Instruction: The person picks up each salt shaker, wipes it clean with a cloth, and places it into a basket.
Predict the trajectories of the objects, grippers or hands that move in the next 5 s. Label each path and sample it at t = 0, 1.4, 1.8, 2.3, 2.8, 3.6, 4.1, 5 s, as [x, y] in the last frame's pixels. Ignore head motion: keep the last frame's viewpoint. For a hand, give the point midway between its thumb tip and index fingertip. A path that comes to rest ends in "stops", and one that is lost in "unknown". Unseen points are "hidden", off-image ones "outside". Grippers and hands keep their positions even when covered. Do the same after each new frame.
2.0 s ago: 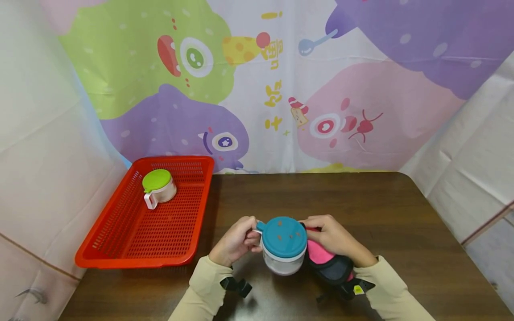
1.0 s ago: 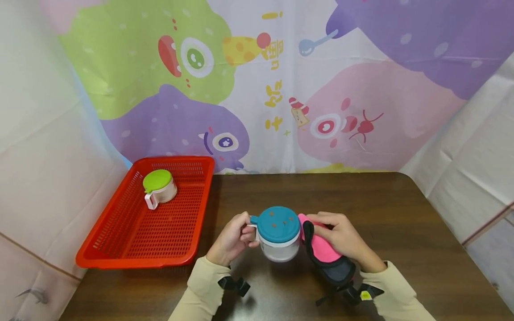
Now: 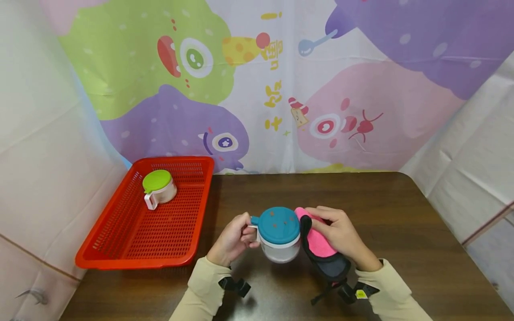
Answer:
salt shaker with teal lid: [279, 235] [285, 243] [282, 231] [279, 220] [275, 215] stops
pink and dark gray cloth: [323, 247] [321, 247] [321, 247] [320, 242] [319, 242] [318, 240] [321, 232] [317, 239]
left hand: [247, 223] [252, 225] [250, 218] [247, 213] stops
right hand: [299, 213] [289, 218] [291, 214] [293, 211] [294, 209] [296, 205] [300, 199] [298, 203]

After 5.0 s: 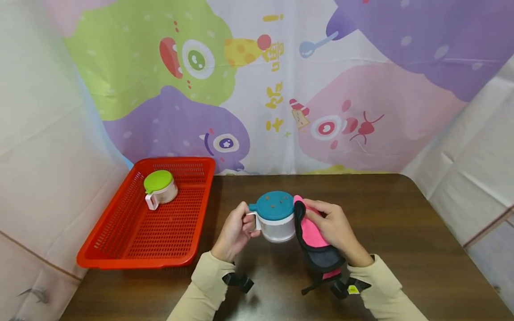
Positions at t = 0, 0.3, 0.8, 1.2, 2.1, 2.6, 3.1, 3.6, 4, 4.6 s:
salt shaker with teal lid: [276, 217] [275, 214] [273, 213] [272, 211] [269, 206] [267, 206] [267, 206] [270, 209] [275, 213] [279, 219]
pink and dark gray cloth: [317, 240] [316, 240] [314, 243] [311, 245] [304, 248] [303, 251] [309, 251] [322, 238] [325, 229] [320, 236]
right hand: [298, 204] [298, 205] [297, 208] [294, 210] [285, 214] [283, 219] [290, 218] [305, 204] [308, 194] [300, 201]

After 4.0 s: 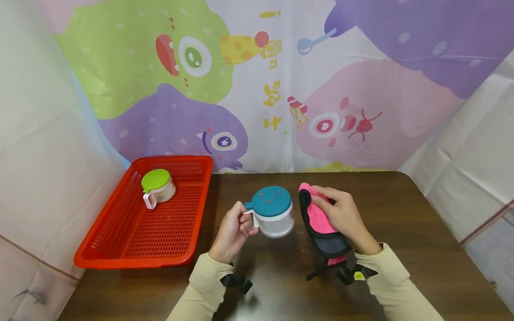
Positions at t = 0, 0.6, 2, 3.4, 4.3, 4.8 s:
pink and dark gray cloth: [324, 226] [319, 234] [314, 241] [307, 250] [316, 239] [310, 237]
right hand: [306, 192] [298, 199] [297, 205] [286, 217] [301, 206] [297, 202]

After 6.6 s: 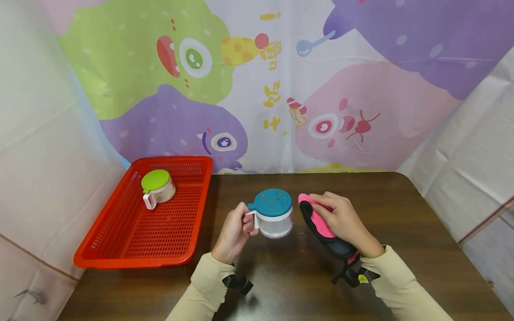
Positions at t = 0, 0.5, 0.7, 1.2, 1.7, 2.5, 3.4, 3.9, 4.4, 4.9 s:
salt shaker with teal lid: [274, 213] [274, 215] [275, 216] [278, 219] [281, 221] [284, 224] [286, 228] [285, 230] [283, 227] [282, 226]
pink and dark gray cloth: [326, 230] [331, 224] [333, 222] [332, 212] [329, 210] [317, 208] [304, 217] [305, 218] [315, 216] [324, 211]
left hand: [246, 213] [247, 214] [248, 215] [251, 216] [254, 217] stops
right hand: [305, 200] [308, 197] [308, 195] [308, 190] [303, 192] [291, 194] [279, 205] [280, 208] [293, 205] [299, 198]

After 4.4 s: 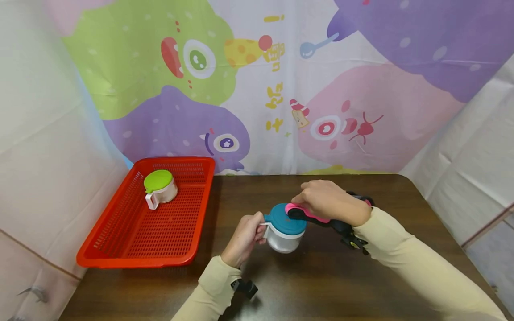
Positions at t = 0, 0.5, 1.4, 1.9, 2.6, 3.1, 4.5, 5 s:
pink and dark gray cloth: [317, 218] [326, 213] [304, 212] [301, 221] [319, 215] [327, 211] [302, 223] [318, 226]
right hand: [295, 207] [301, 199] [280, 202] [280, 211] [294, 202] [301, 198] [278, 212] [294, 213]

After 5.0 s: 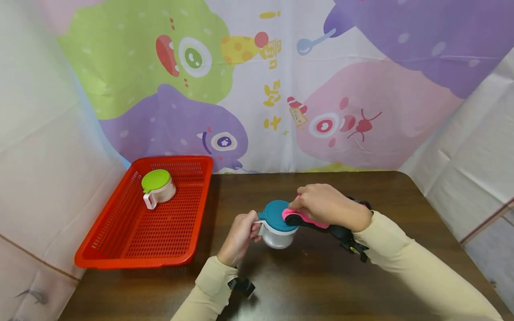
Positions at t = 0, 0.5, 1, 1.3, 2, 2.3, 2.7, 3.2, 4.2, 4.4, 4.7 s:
pink and dark gray cloth: [316, 224] [327, 215] [327, 213] [324, 209] [304, 219] [305, 216] [311, 214] [317, 217] [308, 219] [303, 222] [302, 227]
right hand: [293, 211] [302, 199] [300, 195] [296, 194] [278, 205] [280, 202] [285, 201] [291, 202] [282, 204] [279, 208] [277, 214]

